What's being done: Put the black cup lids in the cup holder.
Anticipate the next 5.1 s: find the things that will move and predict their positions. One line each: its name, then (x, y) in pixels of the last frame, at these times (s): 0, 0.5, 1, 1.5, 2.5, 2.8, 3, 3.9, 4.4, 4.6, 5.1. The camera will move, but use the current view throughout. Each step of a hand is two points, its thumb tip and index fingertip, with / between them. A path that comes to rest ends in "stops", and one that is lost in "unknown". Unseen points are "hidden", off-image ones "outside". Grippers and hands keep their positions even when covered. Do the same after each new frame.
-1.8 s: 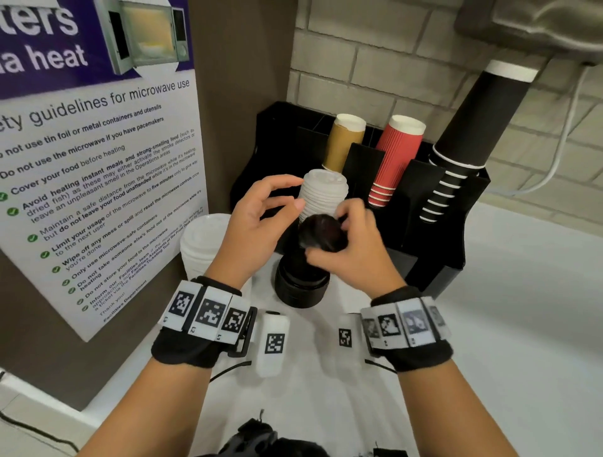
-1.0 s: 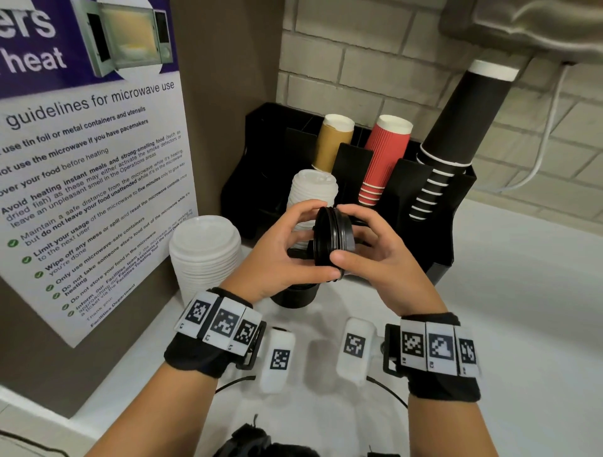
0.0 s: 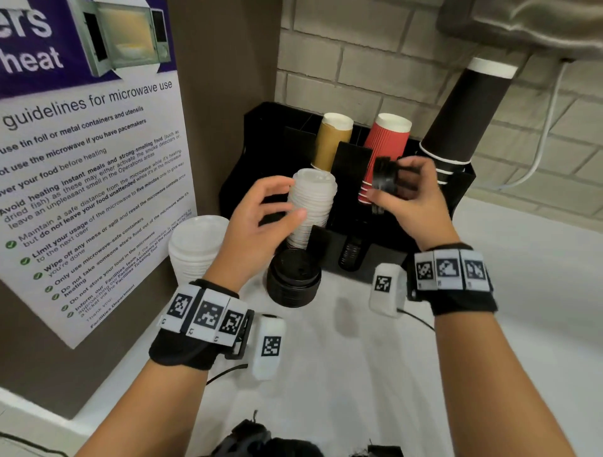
small bunch of black lids: (384, 180) (356, 223) (357, 224) (358, 225) hidden hidden hidden hidden hidden hidden hidden
small bunch of black lids: (295, 268) (295, 268) (295, 268) (284, 271) (325, 235) (327, 234) (327, 235) (361, 222) stops
left hand: (303, 212)/(294, 180) (293, 203)/(291, 180) (293, 202)/(291, 180) (288, 203)/(287, 183) (333, 271)/(323, 201) (338, 273)/(325, 199) (340, 276)/(327, 200) (296, 205)/(292, 182) (298, 205)/(292, 183) (295, 209)/(292, 187) (290, 210)/(289, 188)
right hand: (368, 194)/(397, 165) (354, 249)/(351, 217) (334, 231)/(336, 211) (272, 289)/(287, 253) (328, 245)/(329, 205) (326, 250)/(329, 205) (319, 255)/(327, 207) (353, 246)/(350, 214) (314, 242)/(318, 228) (279, 290)/(293, 265) (273, 294)/(289, 258)

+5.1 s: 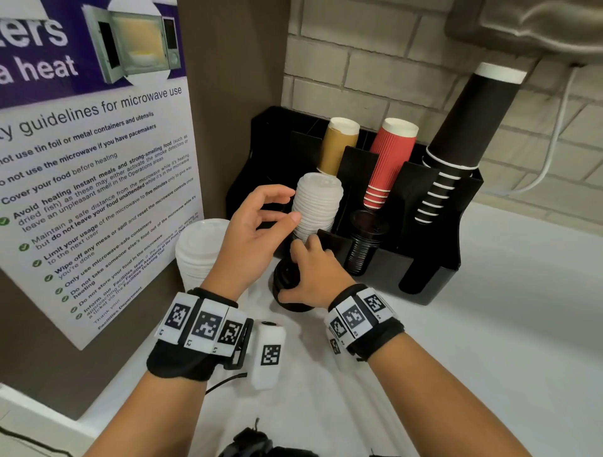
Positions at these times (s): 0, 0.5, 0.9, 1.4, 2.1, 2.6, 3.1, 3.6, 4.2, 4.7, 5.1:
small bunch of black lids: (288, 277) (329, 230) (329, 231) (378, 207) (366, 222) (371, 220) (371, 220) (371, 220) hidden hidden hidden
small bunch of black lids: hidden (299, 287) (299, 287) (299, 287) (299, 287) (287, 285) (299, 286) (349, 253) (354, 249) (384, 202) (369, 213)
thin bunch of black lids: hidden hidden hidden (294, 299) (294, 299) (294, 299) (303, 303) (326, 307) stops
left hand: (296, 214)/(295, 192) (335, 267)/(322, 195) (341, 275)/(329, 195) (310, 222)/(307, 194) (305, 221)/(305, 197) (300, 221)/(300, 197) (300, 222)/(300, 199) (343, 294)/(340, 214) (346, 287)/(342, 210) (325, 239)/(306, 191) (315, 235)/(305, 194)
right hand: (278, 298)/(295, 262) (318, 243)/(329, 205) (321, 250)/(327, 204) (365, 223)/(371, 198) (359, 242)/(364, 217) (283, 310)/(284, 262) (294, 317)/(292, 267) (332, 275)/(334, 222) (336, 272)/(343, 220) (367, 217)/(382, 183) (362, 234)/(353, 199)

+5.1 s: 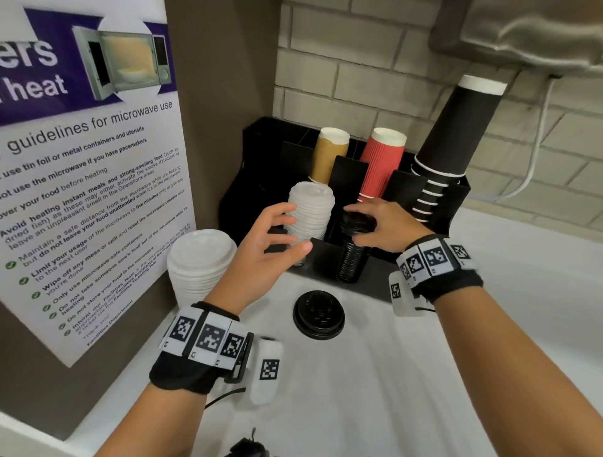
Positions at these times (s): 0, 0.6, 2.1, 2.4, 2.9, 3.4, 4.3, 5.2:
thin bunch of black lids: (318, 315) (318, 315) (362, 216) (361, 219) stops
stack of large white lids: (201, 266) (201, 266) (201, 266) (201, 266) (206, 288) (252, 282) (329, 298) (329, 298)
small bunch of white lids: hidden hidden hidden hidden hidden hidden (337, 258) (332, 222)
left hand: (307, 244)/(296, 204) (307, 247)/(299, 208) (239, 214)/(254, 211) (240, 218)/(251, 213) (211, 251)/(236, 227) (261, 257)/(274, 240) (293, 237)/(303, 230) (340, 269)/(310, 199)
right hand: (354, 241)/(345, 207) (353, 250)/(348, 210) (358, 219)/(350, 202) (354, 227)/(346, 210) (228, 312)/(233, 249) (249, 312)/(266, 239) (340, 274)/(361, 222) (325, 242)/(338, 188)

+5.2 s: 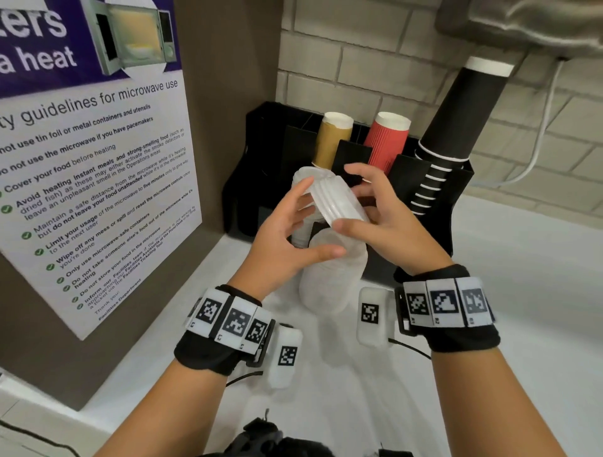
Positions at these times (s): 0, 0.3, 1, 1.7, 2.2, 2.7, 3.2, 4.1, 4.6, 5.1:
small bunch of white lids: (336, 203) (336, 210) (429, 198) (402, 272) (412, 258) (412, 258) (412, 258) (412, 258) hidden hidden
small bunch of white lids: hidden hidden (339, 247) (339, 247) (339, 247) (334, 245) (338, 203) (428, 193) (406, 243) (412, 258)
left hand: (344, 249)/(314, 181) (350, 253)/(327, 174) (314, 221)/(300, 177) (308, 216)/(300, 187) (299, 216)/(297, 193) (299, 216)/(297, 195) (351, 249)/(327, 175) (317, 219)/(307, 186) (308, 222)/(309, 201) (301, 219)/(301, 198)
right hand: (329, 222)/(342, 169) (331, 234)/(333, 175) (411, 209)/(446, 175) (405, 283)/(410, 266) (319, 260)/(343, 227) (320, 267)/(342, 228) (321, 218)/(341, 182) (409, 202)/(444, 167) (401, 269)/(407, 225) (408, 241)/(403, 223)

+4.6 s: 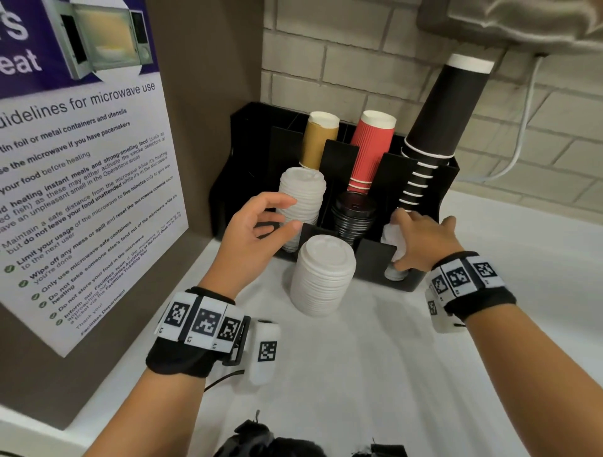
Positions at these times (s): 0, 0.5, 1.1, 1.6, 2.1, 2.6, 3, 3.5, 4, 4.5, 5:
small bunch of white lids: (395, 243) (399, 259) (399, 259) (399, 259) (399, 259) (399, 259) (399, 259) hidden hidden hidden hidden
small bunch of white lids: (328, 255) (328, 255) (319, 255) (322, 220) (319, 223) (353, 208) (402, 223) (393, 251) (397, 250) (402, 250) (402, 250)
small bunch of white lids: hidden hidden hidden hidden hidden hidden (325, 261) (325, 261) (325, 261) (317, 260) (330, 227)
left hand: (296, 224)/(297, 203) (289, 221)/(289, 201) (287, 224)/(286, 203) (332, 264)/(308, 192) (335, 259)/(314, 188) (326, 246)/(307, 185) (289, 219)/(286, 194) (291, 223)/(288, 200) (290, 227)/(289, 205) (287, 228)/(285, 207) (337, 263)/(314, 193)
right hand: (391, 267)/(396, 223) (398, 239)/(392, 221) (304, 278)/(322, 243) (306, 230)/(324, 198) (317, 243)/(319, 193) (344, 221)/(359, 175) (398, 250)/(408, 212) (400, 257)/(392, 238) (347, 236)/(353, 227) (302, 282)/(322, 246) (326, 227)/(340, 202)

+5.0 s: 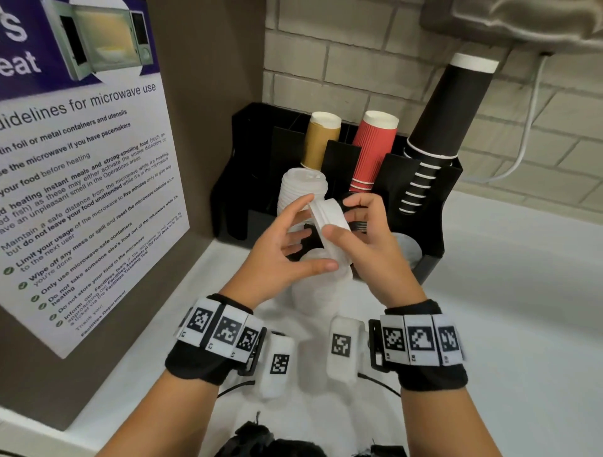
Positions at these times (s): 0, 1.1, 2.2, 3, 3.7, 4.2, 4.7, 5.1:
small bunch of white lids: (331, 229) (418, 219) hidden (404, 244) (404, 244) (404, 244) hidden hidden
small bunch of white lids: hidden (325, 268) (325, 268) (332, 237) (336, 240) (418, 216) (402, 234) (398, 241)
left hand: (337, 265)/(315, 194) (301, 230)/(300, 196) (293, 231)/(294, 206) (315, 257)/(302, 206) (342, 281)/(327, 202) (289, 230)/(287, 203) (293, 233)/(294, 209) (296, 228)/(297, 205)
right hand: (326, 228)/(341, 203) (405, 241)/(423, 202) (360, 246)/(358, 230) (313, 252)/(335, 219) (333, 258)/(340, 208) (402, 233)/(422, 201) (404, 257)/(401, 222) (400, 266)/(396, 232)

